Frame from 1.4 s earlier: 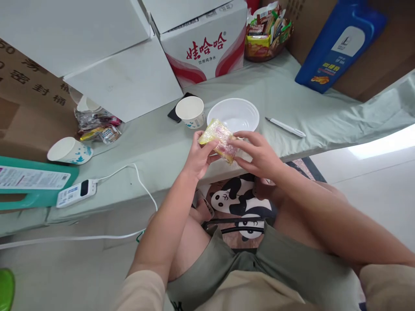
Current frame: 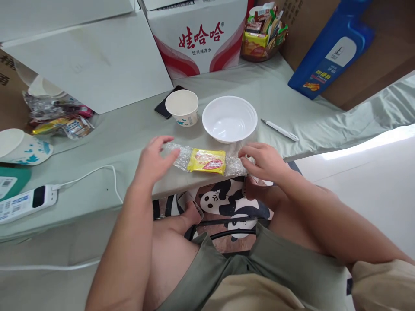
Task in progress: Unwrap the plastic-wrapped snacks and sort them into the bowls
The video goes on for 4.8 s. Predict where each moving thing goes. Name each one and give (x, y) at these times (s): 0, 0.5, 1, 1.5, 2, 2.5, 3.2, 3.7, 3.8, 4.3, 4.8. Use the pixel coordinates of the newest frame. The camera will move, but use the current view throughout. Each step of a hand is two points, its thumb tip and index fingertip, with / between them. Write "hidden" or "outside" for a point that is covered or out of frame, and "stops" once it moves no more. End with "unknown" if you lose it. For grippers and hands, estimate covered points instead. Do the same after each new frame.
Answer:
yellow Nabati wafer packets: (207, 161) (207, 161) (198, 165) (197, 164) (224, 141) (232, 121) stops
larger clear plastic wrap: (206, 160) (207, 154) (185, 151) (176, 142) (176, 154) (185, 172) (215, 160) (232, 149) (230, 147) (227, 139) (227, 139)
left hand: (176, 152)/(174, 144) (177, 140)/(179, 143) (175, 130)/(173, 137) (144, 121)/(146, 128) (135, 134)/(136, 135) (163, 134)/(159, 137) (176, 152)/(172, 148) (192, 153)/(186, 128) (190, 149)/(183, 125) (181, 137)/(177, 127) (181, 139)/(170, 133)
right hand: (241, 160)/(237, 160) (240, 142)/(231, 142) (199, 169)/(199, 152) (199, 173)/(197, 159) (214, 148)/(216, 139) (227, 121)/(230, 110) (239, 124)/(238, 128) (267, 115)/(265, 118) (271, 112)/(269, 116) (279, 110)/(275, 114) (289, 107)/(287, 111)

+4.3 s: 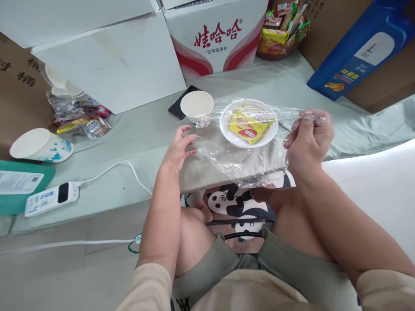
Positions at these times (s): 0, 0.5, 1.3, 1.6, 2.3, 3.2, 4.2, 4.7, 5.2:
larger clear plastic wrap: (245, 143) (245, 142) (231, 152) (226, 145) (238, 135) (226, 137) (221, 161) (197, 181) (203, 164)
left hand: (197, 139)/(193, 129) (199, 142)/(187, 135) (197, 136)/(196, 135) (186, 131)/(185, 128) (196, 163)/(195, 158) (177, 133)/(172, 110) (193, 131)/(191, 119) (201, 143)/(199, 134) (176, 126)/(173, 126)
right hand: (305, 115)/(300, 118) (314, 111)/(312, 115) (270, 131)/(271, 125) (259, 142)/(260, 142) (309, 120)/(317, 105) (288, 134)/(289, 116) (293, 125)/(297, 112) (222, 166)/(225, 168) (214, 164)/(210, 167)

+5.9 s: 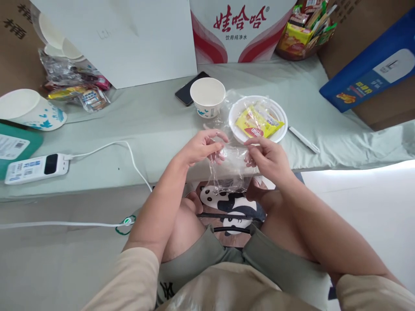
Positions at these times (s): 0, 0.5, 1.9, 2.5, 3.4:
larger clear plastic wrap: (232, 151) (239, 167) (240, 154) (244, 141) hidden
left hand: (229, 145)/(227, 141) (227, 145)/(228, 144) (224, 136)/(221, 140) (246, 153)/(245, 145) (182, 107)/(191, 105)
right hand: (245, 148)/(242, 146) (256, 150)/(256, 154) (263, 163)/(253, 164) (242, 152)/(241, 148) unknown

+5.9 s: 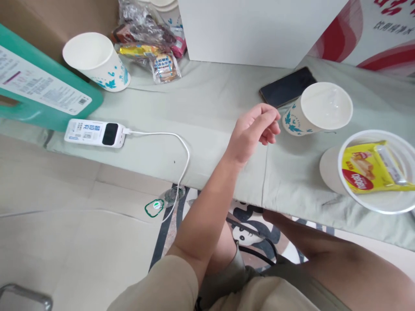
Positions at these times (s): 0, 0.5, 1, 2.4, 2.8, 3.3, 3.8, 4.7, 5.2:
white utility knife: outside outside outside outside (411, 199) (351, 201) (340, 187) (342, 197) (313, 177)
small brown-and-white snack packet: (165, 67) (165, 67) (165, 67) (279, 152) (291, 165) (293, 164) (281, 165) (295, 151) (291, 141)
smaller clear plastic wrap: (165, 67) (165, 67) (165, 67) (275, 151) (284, 162) (284, 160) (272, 162) (278, 146) (272, 135)
left hand: (275, 109)/(276, 122) (278, 108)/(276, 121) (228, 99)/(228, 119) (327, 151)/(317, 146) (337, 169)/(325, 162) (330, 154)/(308, 156) (309, 147)/(291, 150) (329, 178)/(306, 147) (329, 167)/(289, 139)

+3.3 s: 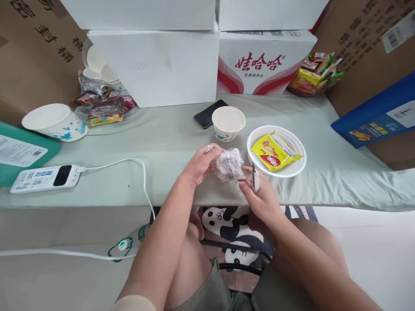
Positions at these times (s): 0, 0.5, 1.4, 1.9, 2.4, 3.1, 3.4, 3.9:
white utility knife: (255, 178) (249, 170) (251, 177) (232, 169) (271, 171) (318, 174) stops
small brown-and-white snack packet: (229, 165) (221, 168) (228, 155) (219, 148) (228, 163) (231, 168) (227, 164) (211, 177)
smaller clear plastic wrap: (229, 165) (222, 169) (225, 156) (217, 149) (227, 164) (227, 169) (224, 165) (202, 176)
left hand: (226, 149)/(222, 155) (211, 148)/(210, 153) (235, 166)/(221, 149) (225, 158)/(206, 147) (228, 159)/(217, 152) (230, 161)/(228, 157) (218, 161)/(217, 157) (186, 156)/(181, 164)
right hand: (238, 183)/(247, 194) (223, 176)/(237, 185) (251, 173)/(244, 186) (232, 175)/(228, 187) unknown

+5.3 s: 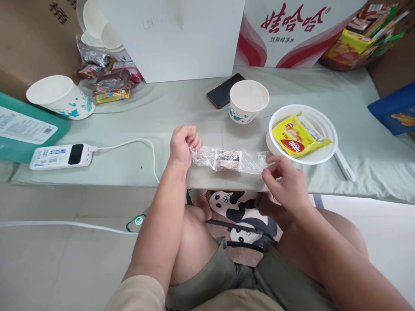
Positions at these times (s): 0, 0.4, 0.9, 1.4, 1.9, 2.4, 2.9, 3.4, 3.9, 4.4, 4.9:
small brown-and-white snack packet: (227, 161) (235, 161) (238, 162) (243, 167) (238, 163) (245, 163) (233, 175) (238, 165) (237, 161) (241, 163) (248, 160)
smaller clear plastic wrap: (230, 161) (235, 161) (241, 163) (239, 168) (243, 166) (247, 168) (243, 176) (240, 165) (230, 162) (226, 160) (229, 157)
left hand: (196, 124)/(186, 142) (206, 141)/(201, 143) (223, 161)/(223, 162) (227, 166)/(226, 159) (226, 151)/(225, 154) (236, 164)/(237, 162) (229, 176)/(222, 182) (223, 161)/(225, 152) (223, 161)/(219, 152) (230, 166)/(226, 153) (219, 163)/(227, 142)
right hand: (265, 170)/(266, 164) (273, 168)/(269, 161) (262, 168)/(258, 171) (261, 173)/(257, 172) (267, 161)/(258, 162) (270, 171)/(258, 174) (250, 188)/(244, 186) (251, 170)/(256, 150) (244, 179)/(236, 164) (239, 176)/(239, 147) (245, 169)/(246, 144)

